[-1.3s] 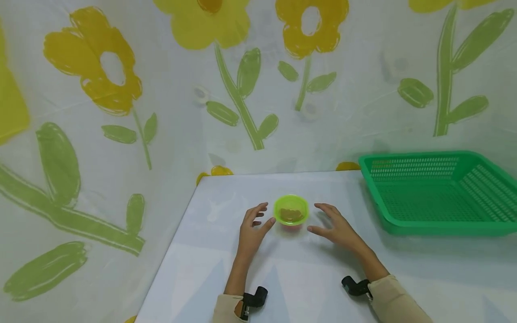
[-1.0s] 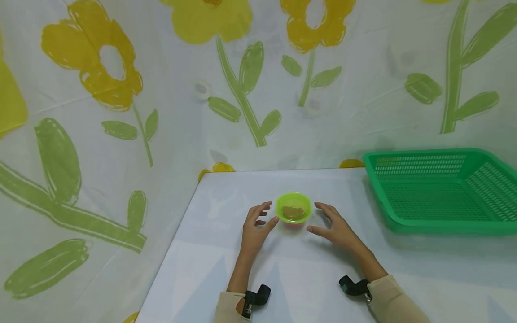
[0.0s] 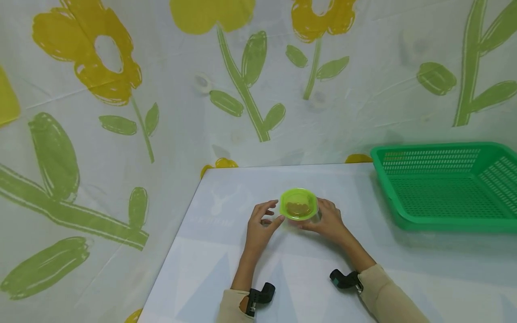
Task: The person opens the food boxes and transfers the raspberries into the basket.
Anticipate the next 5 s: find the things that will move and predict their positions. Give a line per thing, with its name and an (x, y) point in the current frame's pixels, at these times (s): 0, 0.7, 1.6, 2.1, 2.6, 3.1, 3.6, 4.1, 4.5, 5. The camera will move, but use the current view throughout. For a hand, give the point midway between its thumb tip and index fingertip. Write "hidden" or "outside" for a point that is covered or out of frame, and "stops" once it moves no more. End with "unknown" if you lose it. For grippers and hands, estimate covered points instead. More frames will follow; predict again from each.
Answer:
lime green plastic lid: (299, 204) (299, 204) (303, 206) (303, 206) (303, 206) (303, 205) (301, 199) (290, 190) (274, 187) (270, 191)
left hand: (279, 209) (282, 210) (285, 214) (285, 214) (285, 213) (286, 213) (283, 210) (276, 205) (266, 204) (261, 206)

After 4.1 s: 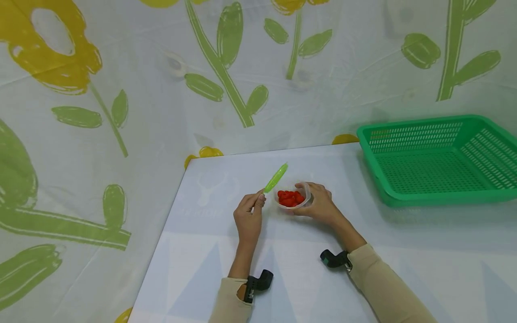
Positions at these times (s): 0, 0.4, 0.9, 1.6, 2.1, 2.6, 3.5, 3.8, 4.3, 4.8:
lime green plastic lid: (276, 178) (260, 176) (256, 180) (257, 191) stops
left hand: (262, 194) (252, 193) (248, 195) (247, 199) (246, 200) (245, 199) (252, 196) (258, 193) (267, 188) (270, 189)

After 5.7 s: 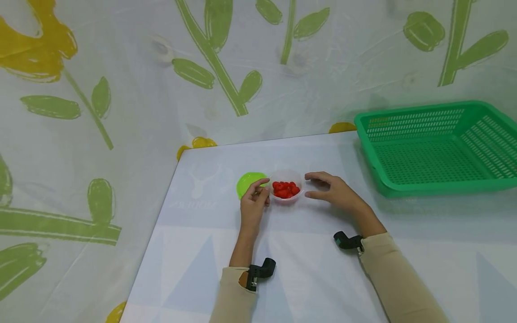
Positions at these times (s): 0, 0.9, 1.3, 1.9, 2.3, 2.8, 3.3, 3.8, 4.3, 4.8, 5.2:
red raspberry: hidden hidden hidden hidden hidden hidden (288, 180) (317, 159) (341, 149) (362, 143) (373, 137)
right hand: (304, 186) (303, 187) (295, 184) (286, 190) (283, 194) (281, 196) (290, 181) (319, 162) (342, 153) (365, 145) (375, 139)

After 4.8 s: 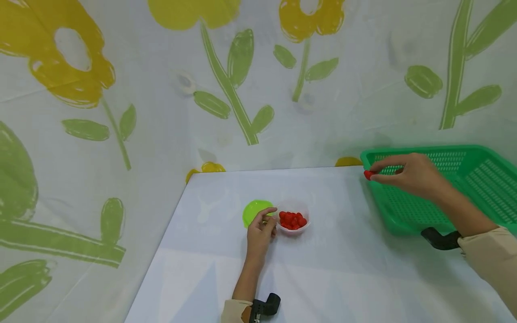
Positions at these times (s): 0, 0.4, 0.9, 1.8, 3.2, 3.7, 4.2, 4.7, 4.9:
red raspberry: (368, 175) (378, 170) (386, 166) (391, 168) (388, 167) (382, 174) (378, 177) (379, 181) (379, 182)
right hand: (371, 177) (380, 172) (386, 169) (389, 173) (388, 172) (381, 180) (378, 182) stops

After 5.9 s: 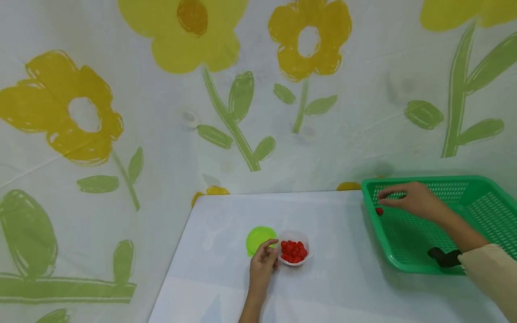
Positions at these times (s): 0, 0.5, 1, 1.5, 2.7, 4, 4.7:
right hand: (377, 202) (356, 210) (334, 222) (311, 237) (290, 249) (287, 251) (301, 240)

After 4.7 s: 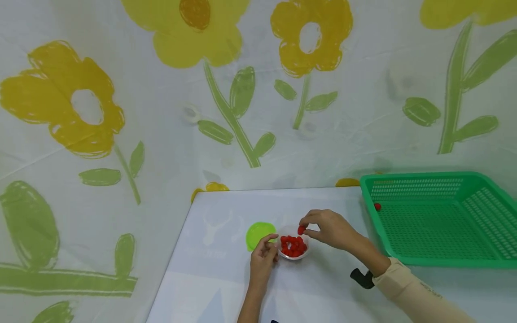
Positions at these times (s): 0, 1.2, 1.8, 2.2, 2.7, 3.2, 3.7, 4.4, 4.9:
red raspberry: (301, 230) (350, 200) (370, 192) (379, 190) (384, 192) (386, 197) (386, 201) (386, 206) (388, 207)
right hand: (302, 234) (353, 203) (374, 193) (381, 191) (386, 192) (387, 198) (388, 202) (388, 204) (386, 195)

